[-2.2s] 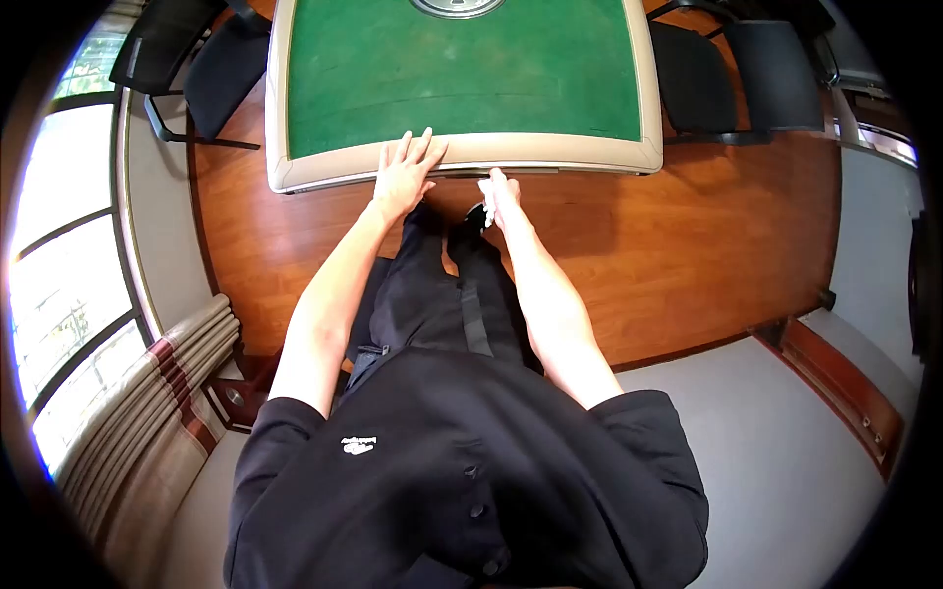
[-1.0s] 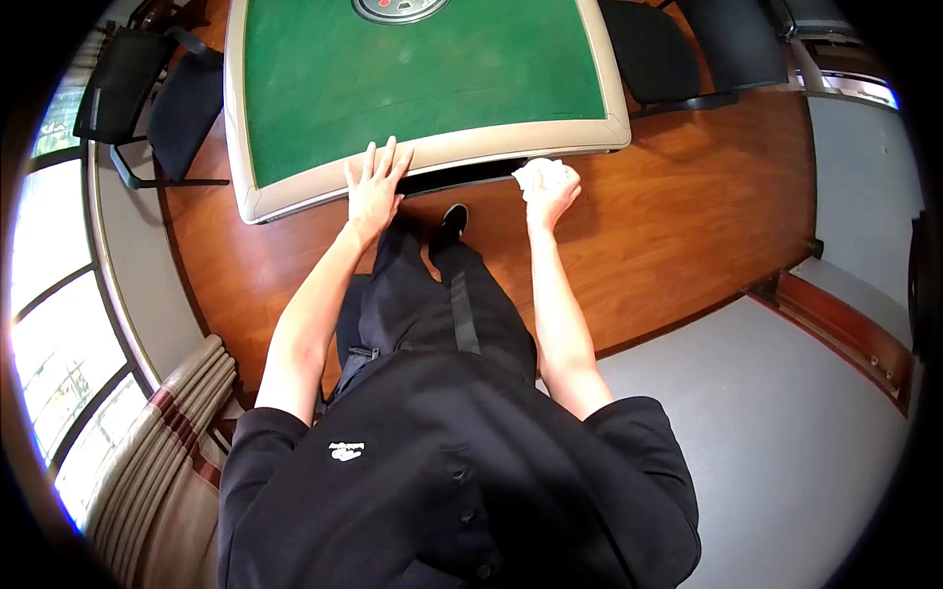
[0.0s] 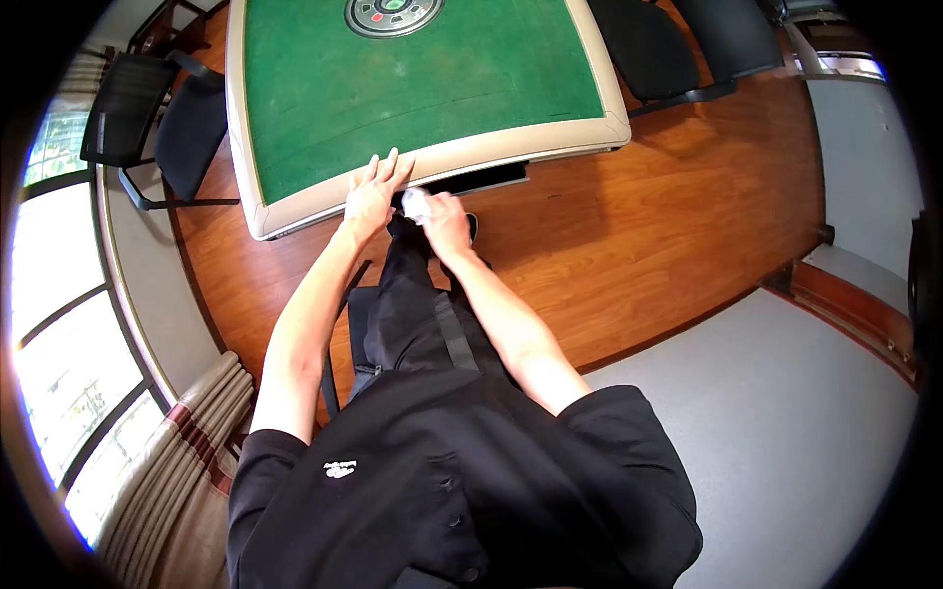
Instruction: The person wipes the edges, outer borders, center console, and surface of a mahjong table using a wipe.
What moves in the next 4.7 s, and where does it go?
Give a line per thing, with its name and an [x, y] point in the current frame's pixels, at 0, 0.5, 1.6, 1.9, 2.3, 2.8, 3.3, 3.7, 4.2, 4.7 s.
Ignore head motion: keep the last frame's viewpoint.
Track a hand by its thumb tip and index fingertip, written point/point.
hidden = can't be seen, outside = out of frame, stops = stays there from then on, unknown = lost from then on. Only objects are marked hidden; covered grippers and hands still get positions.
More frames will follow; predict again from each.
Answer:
crumpled white wipe: [417, 205] [523, 180] [512, 176] [444, 193] [420, 208] [482, 189] [378, 214] [510, 179] [405, 206] [504, 179]
left hand: [386, 212]/[413, 158] [391, 207]/[411, 162] [359, 208]/[409, 165] stops
right hand: [426, 217]/[424, 201] [523, 189]/[532, 169] [515, 175]/[519, 178] [432, 199]/[440, 194] [429, 214]/[429, 197] [489, 197]/[492, 182] [381, 222]/[380, 220] [519, 184]/[528, 171] [391, 214]/[403, 203] [510, 184]/[512, 176]

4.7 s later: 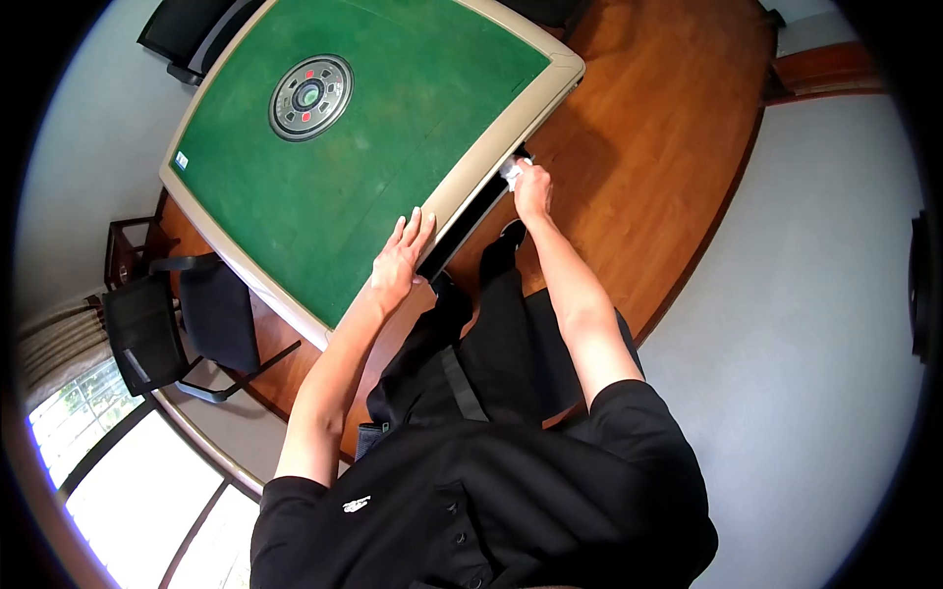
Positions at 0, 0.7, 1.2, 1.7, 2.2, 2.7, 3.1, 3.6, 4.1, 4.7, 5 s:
crumpled white wipe: [513, 171] [461, 237] [520, 168] [471, 227] [474, 239] [485, 212] [468, 199] [541, 113] [501, 176] [548, 113] [572, 91]
left hand: [412, 283]/[433, 217] [413, 282]/[433, 216] [414, 280]/[434, 216] [412, 280]/[434, 216] [419, 279]/[433, 216] [427, 268]/[432, 214] [449, 231]/[459, 164] [474, 215]/[484, 146] [482, 175]/[498, 139] [498, 159]/[512, 128] [490, 165]/[510, 126]
right hand: [521, 172]/[517, 163] [464, 239]/[462, 228] [531, 166]/[532, 150] [471, 231]/[474, 217] [478, 235]/[476, 214] [485, 213]/[487, 195] [465, 211]/[464, 200] [537, 121]/[539, 117] [488, 182]/[496, 170] [547, 122]/[547, 117] [565, 98]/[569, 93]

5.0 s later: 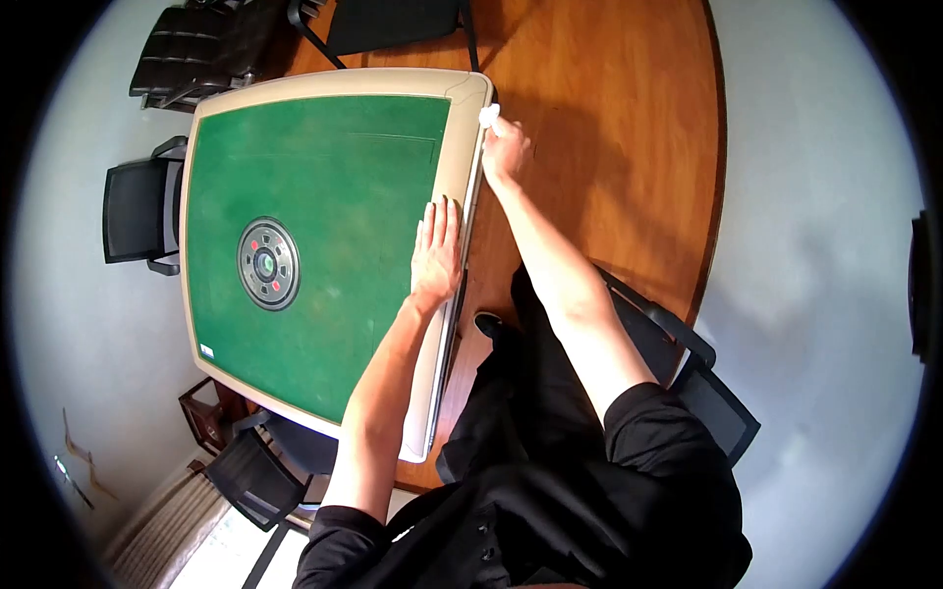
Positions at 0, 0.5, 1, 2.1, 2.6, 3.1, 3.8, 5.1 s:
crumpled white wipe: [491, 116] [472, 206] [478, 161] [470, 179] [485, 100] [465, 214] [484, 107] [487, 96]
right hand: [488, 128]/[489, 120] [472, 201]/[480, 195] [478, 155]/[496, 133] [473, 164]/[487, 141] [487, 78]/[498, 71] [461, 212]/[479, 190] [486, 96]/[501, 86] [493, 74]/[495, 76]

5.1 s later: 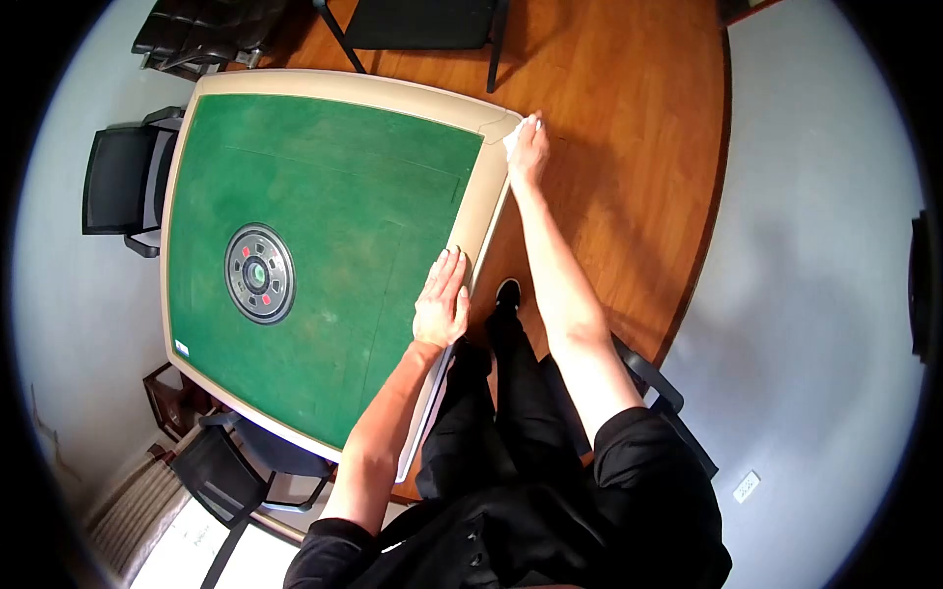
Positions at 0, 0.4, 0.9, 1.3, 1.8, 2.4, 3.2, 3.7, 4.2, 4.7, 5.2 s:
crumpled white wipe: [517, 135] [483, 236] [470, 290] [505, 167] [492, 210] [481, 255] [491, 199] [486, 218] [481, 236] [465, 284] [437, 385]
left hand: [461, 289]/[460, 255] [461, 287]/[462, 256] [456, 308]/[452, 273] [459, 308]/[455, 272] [458, 307]/[455, 272] [453, 304]/[455, 272] [454, 305]/[455, 271] [442, 359]/[437, 325] [435, 357]/[433, 326] [434, 357]/[434, 327] [427, 389]/[425, 359]
right hand: [530, 116]/[528, 115] [486, 238]/[503, 219] [463, 293]/[486, 270] [512, 160]/[531, 142] [493, 214]/[511, 186] [486, 248]/[504, 231] [501, 184]/[518, 171] [442, 353]/[468, 330] [496, 215]/[512, 200] [471, 277]/[484, 257] [430, 386]/[450, 368]

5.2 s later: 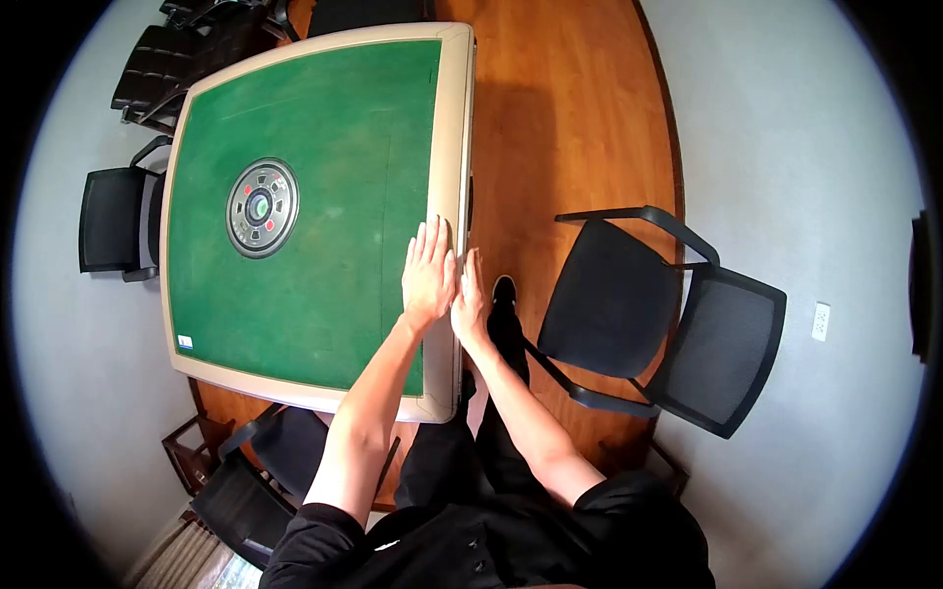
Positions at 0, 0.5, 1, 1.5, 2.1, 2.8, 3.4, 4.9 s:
crumpled white wipe: [461, 269] [459, 177] [454, 221] [458, 267] [457, 171] [461, 262] [471, 157] [471, 198]
right hand: [454, 272]/[470, 246] [464, 150]/[473, 139] [457, 207]/[467, 189] [459, 248]/[473, 221] [459, 154]/[473, 140] [462, 256]/[472, 234] [476, 135]/[480, 126] [475, 191]/[481, 171]

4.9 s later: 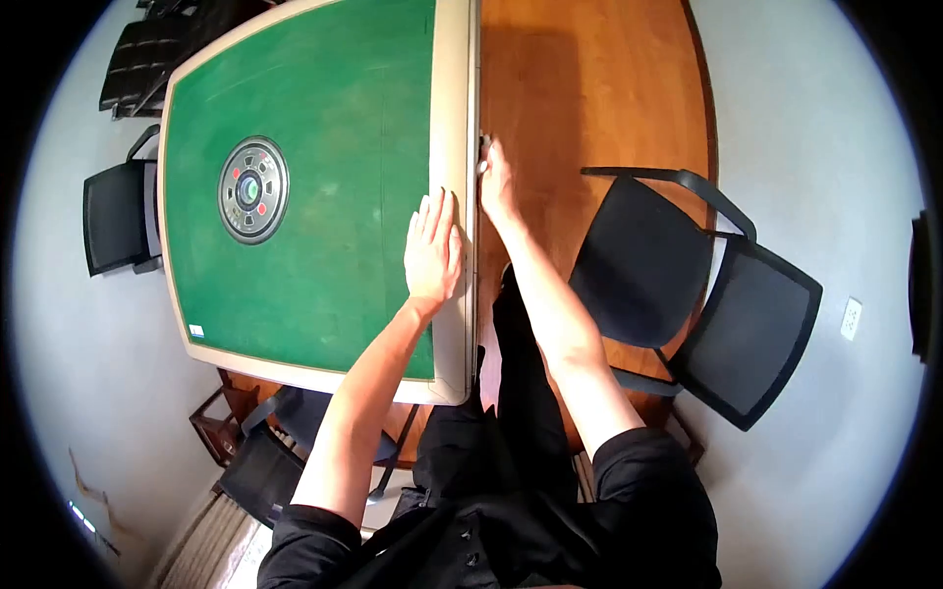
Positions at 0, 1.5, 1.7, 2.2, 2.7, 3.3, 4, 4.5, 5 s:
crumpled white wipe: [483, 159] [480, 283] [459, 322] [454, 231] [461, 199] [471, 287] [474, 228] [469, 330] [477, 189]
left hand: [453, 230]/[448, 194] [459, 234]/[444, 194] [451, 271]/[431, 233] [440, 296]/[420, 264] stops
right hand: [488, 152]/[494, 129] [473, 290]/[493, 261] [459, 328]/[475, 297] [439, 219]/[461, 177] [456, 195]/[480, 161] [476, 277]/[483, 255] [480, 220]/[488, 197] [476, 324]/[483, 298] [483, 168]/[487, 160]

